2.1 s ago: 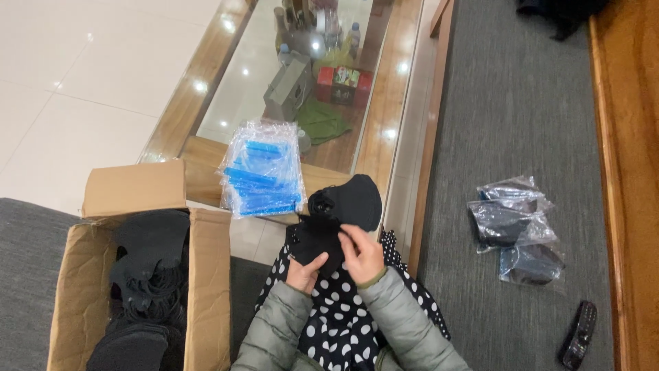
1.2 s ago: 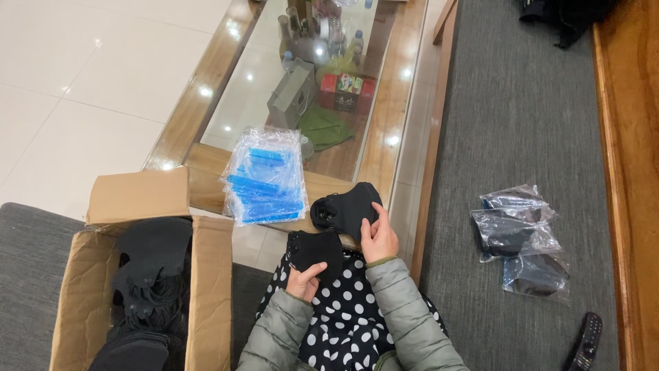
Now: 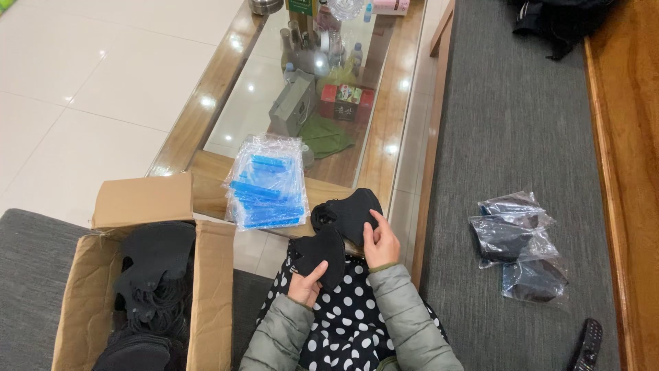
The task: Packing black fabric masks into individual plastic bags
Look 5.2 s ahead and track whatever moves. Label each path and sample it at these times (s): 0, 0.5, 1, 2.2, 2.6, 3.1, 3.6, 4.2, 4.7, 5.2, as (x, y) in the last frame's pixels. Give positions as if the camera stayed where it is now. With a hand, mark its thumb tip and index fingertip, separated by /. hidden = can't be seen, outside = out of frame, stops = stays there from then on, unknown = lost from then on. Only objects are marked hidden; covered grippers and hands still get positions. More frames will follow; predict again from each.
left hand: (325, 264)/(321, 247) (326, 264)/(323, 244) (333, 269)/(328, 248) (318, 265)/(318, 255) (318, 265)/(315, 269) (323, 266)/(320, 257) (327, 267)/(319, 270) (335, 271)/(329, 247) stops
right hand: (368, 224)/(370, 211) (333, 254)/(341, 230) (340, 250)/(341, 230) (359, 229)/(366, 216) (363, 231)/(371, 212) (361, 230)/(363, 217) (363, 231)/(363, 221) (339, 246)/(336, 234) (339, 245)/(336, 240) (340, 244)/(338, 234)

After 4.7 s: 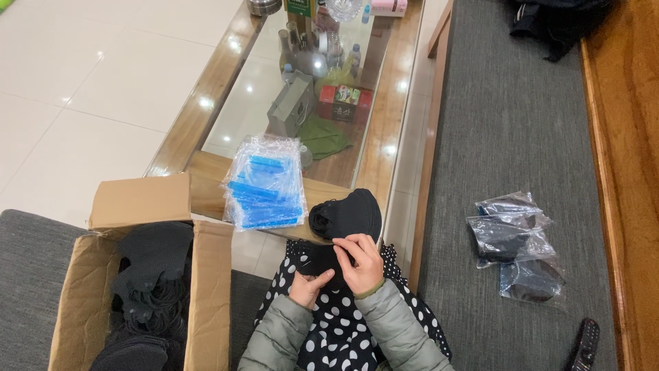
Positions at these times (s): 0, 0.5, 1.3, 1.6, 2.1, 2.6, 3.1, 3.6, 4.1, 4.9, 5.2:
small bunch of black fabric masks: (317, 260) (317, 259) (311, 253) (312, 256) (304, 253) (308, 254) (309, 253) (313, 255) (317, 255) (312, 256) (311, 253)
left hand: (334, 272)/(325, 247) (333, 269)/(329, 249) (321, 260)/(314, 243) (324, 264)/(317, 246) (314, 259)/(321, 257) (315, 260)/(310, 242) (315, 259)/(309, 241) (321, 260)/(313, 242) (330, 265)/(327, 247) (329, 265)/(328, 250) (323, 261)/(317, 245)
right hand: (338, 245)/(334, 240) (338, 244)/(337, 234) (330, 261)/(331, 254) (340, 250)/(338, 242) (363, 227)/(370, 217) (360, 228)/(372, 208) (360, 229)/(365, 211) (350, 234)/(350, 221) (334, 245)/(337, 225) (331, 248)/(330, 241) (328, 258)/(332, 247)

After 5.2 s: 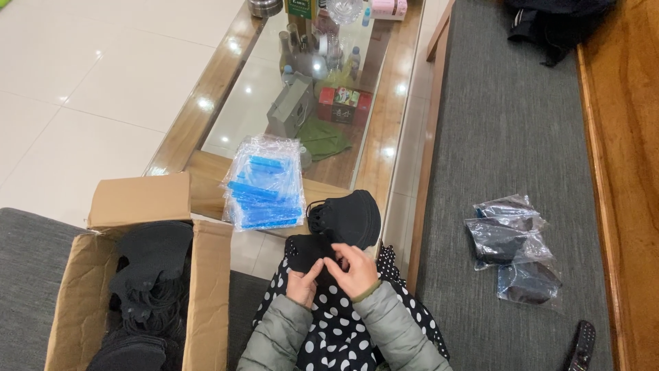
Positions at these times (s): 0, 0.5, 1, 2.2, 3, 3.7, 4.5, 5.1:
small bunch of black fabric masks: (310, 254) (310, 255) (297, 248) (311, 251) (319, 248) hidden hidden hidden
left hand: (322, 262)/(315, 246) (324, 264)/(315, 275) (306, 257)/(313, 264) (318, 257)/(326, 254) (331, 258)/(331, 254) (319, 259)/(319, 254) (336, 226)/(336, 185) (347, 231)/(357, 196)
right hand: (327, 259)/(331, 247) (334, 254)/(328, 249) (361, 229)/(367, 217) (357, 229)/(359, 216) (336, 250)/(334, 245) (360, 223)/(380, 207) (350, 228)/(371, 207) (357, 229)/(359, 209)

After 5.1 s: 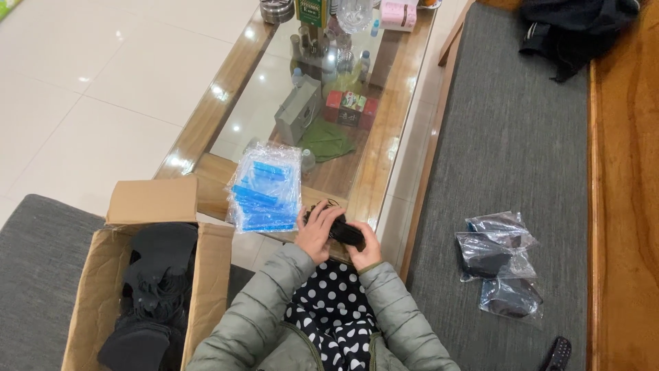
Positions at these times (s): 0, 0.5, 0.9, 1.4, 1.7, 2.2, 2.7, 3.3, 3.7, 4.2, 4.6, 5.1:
left hand: (334, 241)/(344, 210) (330, 240)/(347, 207) (334, 241)/(350, 210) (331, 240)/(353, 213) (333, 237)/(353, 212) (334, 239)/(355, 210) (329, 239)/(353, 208) (330, 238)/(350, 209) (330, 240)/(349, 209) (334, 218)/(322, 203) (328, 215)/(331, 206) (318, 206)/(300, 185)
right hand: (343, 240)/(347, 222) (347, 240)/(355, 222) (347, 239)/(357, 218) (352, 241)/(356, 221) (351, 245)/(365, 213) (347, 241)/(352, 217) (348, 240)/(358, 215) (349, 238)/(353, 221) (347, 237)/(353, 222) (341, 231)/(346, 225) (337, 233)/(350, 220) (347, 232)/(357, 228)

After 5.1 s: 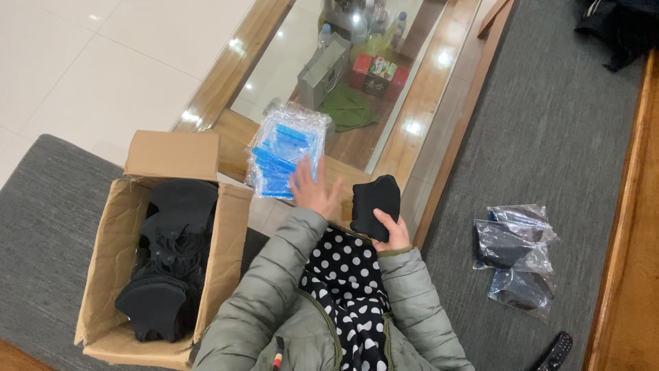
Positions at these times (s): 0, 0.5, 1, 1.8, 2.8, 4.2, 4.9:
stack of black fabric masks: (376, 207) (379, 211) (384, 213) (407, 216) (381, 225) (357, 238) (369, 215)
clear plastic bag with blue strip: hidden (308, 145) (318, 153) (345, 193) (363, 192) (357, 236) (369, 213)
left hand: (341, 179)/(324, 155) (320, 192)/(313, 172) (302, 179)/(308, 172) (353, 222)/(354, 215) (376, 220)/(378, 214) (353, 230)/(356, 216) (344, 224)/(339, 181)
right hand: (371, 209)/(381, 205) (377, 213)/(387, 203) (387, 213)/(398, 205) (400, 218)/(414, 212) (378, 214)/(382, 213) (354, 234)/(363, 213) (368, 227)/(390, 197)

